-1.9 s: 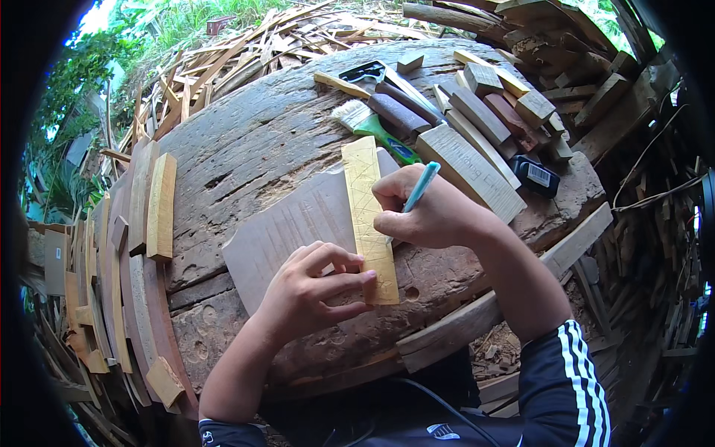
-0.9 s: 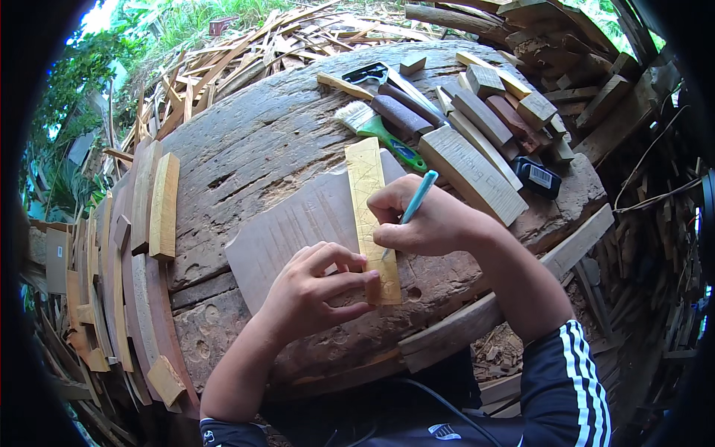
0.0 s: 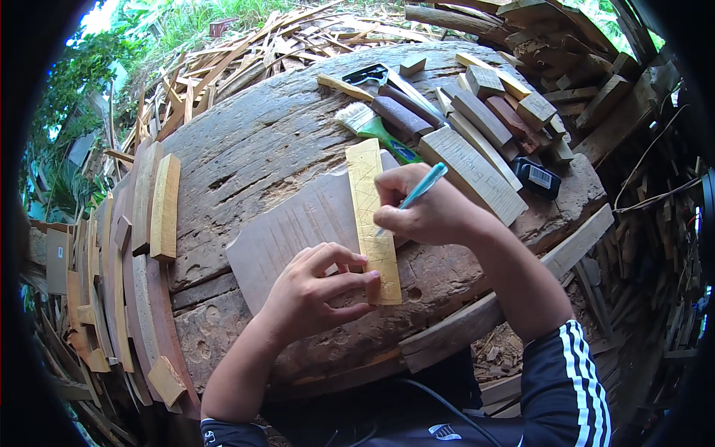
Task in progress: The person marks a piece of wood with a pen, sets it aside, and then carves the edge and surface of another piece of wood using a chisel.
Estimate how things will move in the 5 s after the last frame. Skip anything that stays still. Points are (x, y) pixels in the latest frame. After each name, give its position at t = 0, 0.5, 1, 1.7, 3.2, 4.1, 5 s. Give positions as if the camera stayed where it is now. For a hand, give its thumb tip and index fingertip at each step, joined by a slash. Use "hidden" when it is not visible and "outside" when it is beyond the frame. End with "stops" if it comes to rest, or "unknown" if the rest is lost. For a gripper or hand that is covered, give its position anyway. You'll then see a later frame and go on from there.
yellow marked wood strip: (372, 221) (373, 222) (374, 222) (372, 223) (372, 222) (363, 207) (311, 180)
teal pen: (416, 192) (422, 175) (415, 170) (416, 166) (420, 156) (451, 132) hidden
left hand: (364, 305)/(378, 279) (365, 306)/(379, 278) (365, 305)/(379, 277) (366, 304)/(380, 277) (363, 304)/(377, 276) (312, 242)/(293, 218) (270, 211)/(254, 181)
right hand: (380, 217)/(405, 214) (378, 201)/(397, 200) (374, 195)/(387, 200) (372, 180)/(386, 176) (394, 157)/(397, 163) (427, 124)/(428, 119) (392, 161)/(389, 138)

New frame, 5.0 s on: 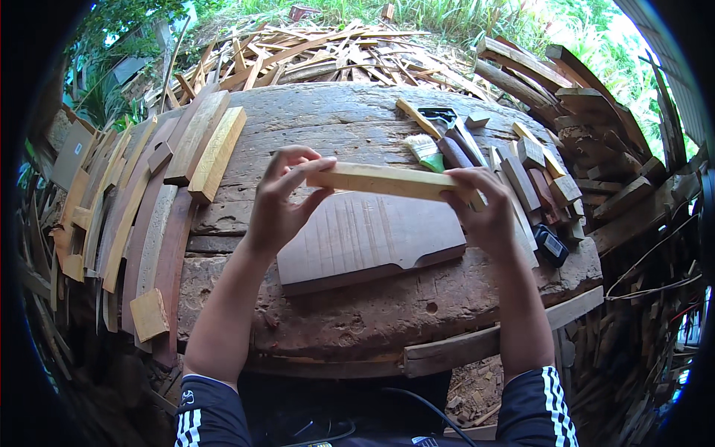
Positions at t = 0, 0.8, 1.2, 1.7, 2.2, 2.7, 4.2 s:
yellow marked wood strip: (391, 181) (382, 185) (371, 193) (531, 142) (522, 144) stops
teal pen: hidden hidden (461, 204) (477, 227) stops
reddish-brown plank: (171, 272) (171, 272) (171, 272) (171, 272) (171, 272) (171, 272) (178, 253)
wide shaped wooden board: (369, 237) (369, 237) (369, 237) (369, 237) (369, 237) (369, 237) (351, 233)
left hand: (329, 196)/(332, 162) (328, 198)/(331, 178) (311, 197)/(319, 189) (340, 196)/(339, 181) (292, 169)/(287, 158) (199, 283)/(173, 260) (188, 283)/(161, 279)
right hand: (448, 192)/(454, 173) (447, 194)/(444, 176) (443, 200)/(437, 181) (549, 165)/(575, 155) (436, 205)/(428, 183) (431, 210)/(423, 199) (409, 212)/(415, 181)

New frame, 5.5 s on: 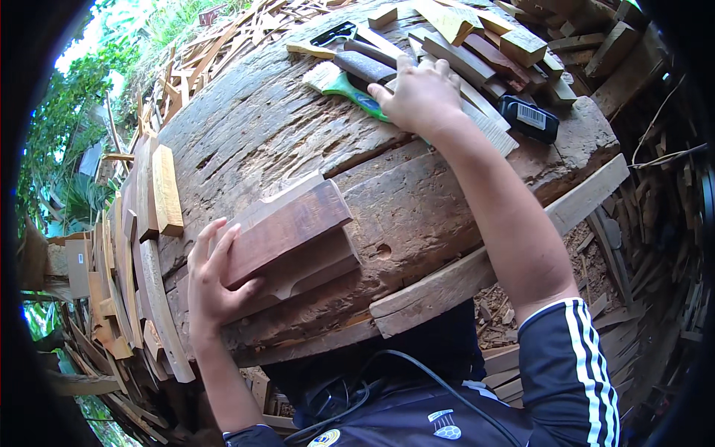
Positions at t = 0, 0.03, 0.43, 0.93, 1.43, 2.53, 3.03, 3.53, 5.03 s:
reddish-brown plank: (279, 234) (282, 234) (274, 243) (278, 236) (260, 253) (256, 253) (255, 251) (253, 247) (254, 242)
wood-handled chisel: (385, 58) (385, 58) (385, 58) hidden hidden (354, 146) (352, 155) (308, 170) (380, 127)
left hand: (259, 283)/(232, 234) (263, 280)/(233, 231) (263, 280)/(233, 235) (285, 258)/(268, 206) (317, 210)/(303, 184) (323, 253)/(312, 198) (316, 244)/(307, 194) (308, 229)/(298, 181) (307, 229)/(293, 182)
right hand: (378, 90)/(404, 64) (378, 87)/(407, 63) (383, 83)/(419, 73) (388, 76)/(433, 66) (403, 69)/(439, 72) (370, 63)/(387, 136) (315, 155)/(317, 168) (333, 122)/(317, 136) (314, 163)/(329, 163)

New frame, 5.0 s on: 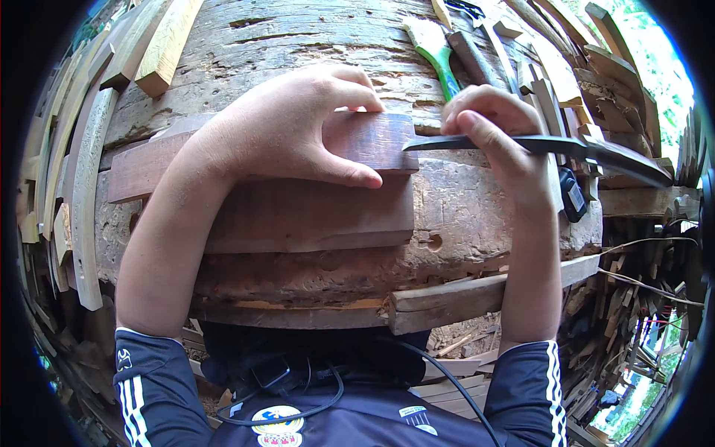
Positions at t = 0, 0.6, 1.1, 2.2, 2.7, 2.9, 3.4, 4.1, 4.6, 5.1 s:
reddish-brown plank: (268, 151) (272, 150) (272, 150) (272, 150) (272, 150) (272, 150) (272, 150) (259, 148) (256, 153) (252, 155)
wood-handled chisel: (538, 145) (511, 145) (511, 149) hidden hidden hidden (525, 156) (526, 159) (525, 161) (487, 162)
left hand: (361, 174)/(372, 110) (345, 25)/(325, 65) (646, 291)/(648, 158) outside outside outside outside (304, 90)/(300, 90) (312, 88)/(305, 87) (313, 87)/(306, 82)
right hand: (456, 119)/(452, 127) (434, 122)/(436, 138) (423, 120)/(424, 138) (439, 132)/(435, 139) (443, 140)/(436, 144) (442, 134)/(435, 136) (438, 155)/(438, 133) (427, 167)/(435, 150) (421, 174)/(431, 156) (389, 168)/(396, 152)

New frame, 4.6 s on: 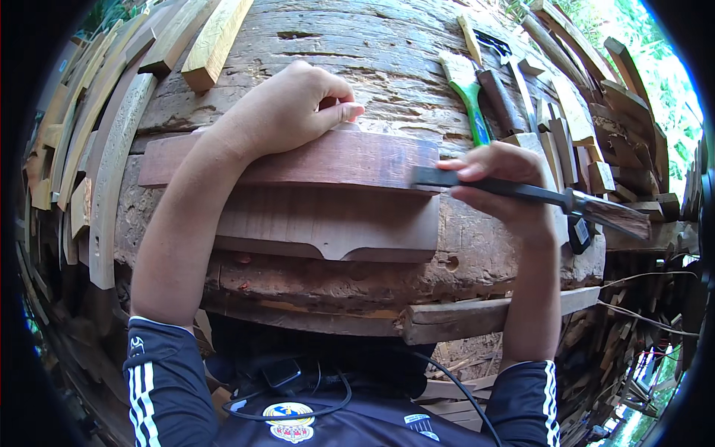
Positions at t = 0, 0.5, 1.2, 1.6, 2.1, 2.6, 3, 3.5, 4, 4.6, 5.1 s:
reddish-brown plank: (293, 164) (289, 166) (297, 172) (297, 168) (288, 171) (290, 172) (294, 170) (274, 163) (306, 166) (363, 171) (375, 164)
wood-handled chisel: (534, 193) (501, 192) (542, 188) (536, 183) (513, 176) (532, 191) (533, 205) (529, 196) (552, 190) (542, 167) (579, 167)
left hand: (351, 111)/(343, 108) (351, 110)/(345, 104) (360, 117)/(349, 114) (356, 117)/(345, 115) (350, 118)/(338, 117) (353, 118)/(341, 113) (361, 121)/(348, 115) (397, 200)/(405, 171) (334, 193)/(350, 139) (336, 201)/(346, 142) (378, 194)/(375, 136)
right hand: (444, 199)/(453, 184) (416, 192)/(424, 178) (459, 187)/(472, 176) (452, 181)/(461, 167) (434, 174)/(439, 160) (443, 194)/(450, 181) (444, 214)/(455, 200) (492, 175)/(476, 195) (591, 164)/(559, 207) (575, 133)/(553, 181) (605, 137)/(589, 176)

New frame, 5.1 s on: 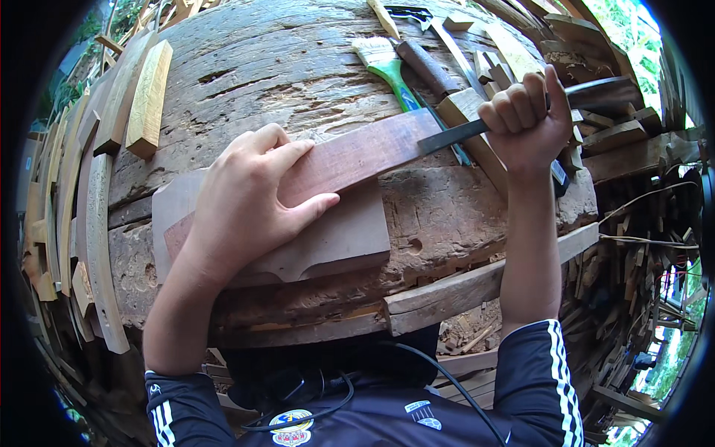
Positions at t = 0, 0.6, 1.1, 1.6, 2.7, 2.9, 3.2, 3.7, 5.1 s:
reddish-brown plank: (315, 173) (312, 172) (308, 172) (313, 174) (307, 173) (309, 172) (312, 169) (309, 171) (339, 144)
wood-handled chisel: (528, 111) (506, 112) (501, 112) (513, 115) (510, 112) (516, 111) (508, 110) (480, 104) (538, 105)
left hand: (323, 202)/(305, 147) (328, 195)/(306, 142) (324, 195)/(302, 143) (327, 194)/(304, 142) (323, 193)/(298, 146) (325, 193)/(299, 146) (325, 192)/(301, 144) (321, 192)/(301, 143) (323, 181)/(310, 128)
right hand: (549, 70)/(543, 118) (524, 67)/(527, 116) (516, 66)/(519, 116) (531, 71)/(533, 121) (522, 70)/(524, 118) (527, 69)/(527, 117) (519, 68)/(519, 114) (487, 59)/(491, 114) (559, 70)/(551, 110)

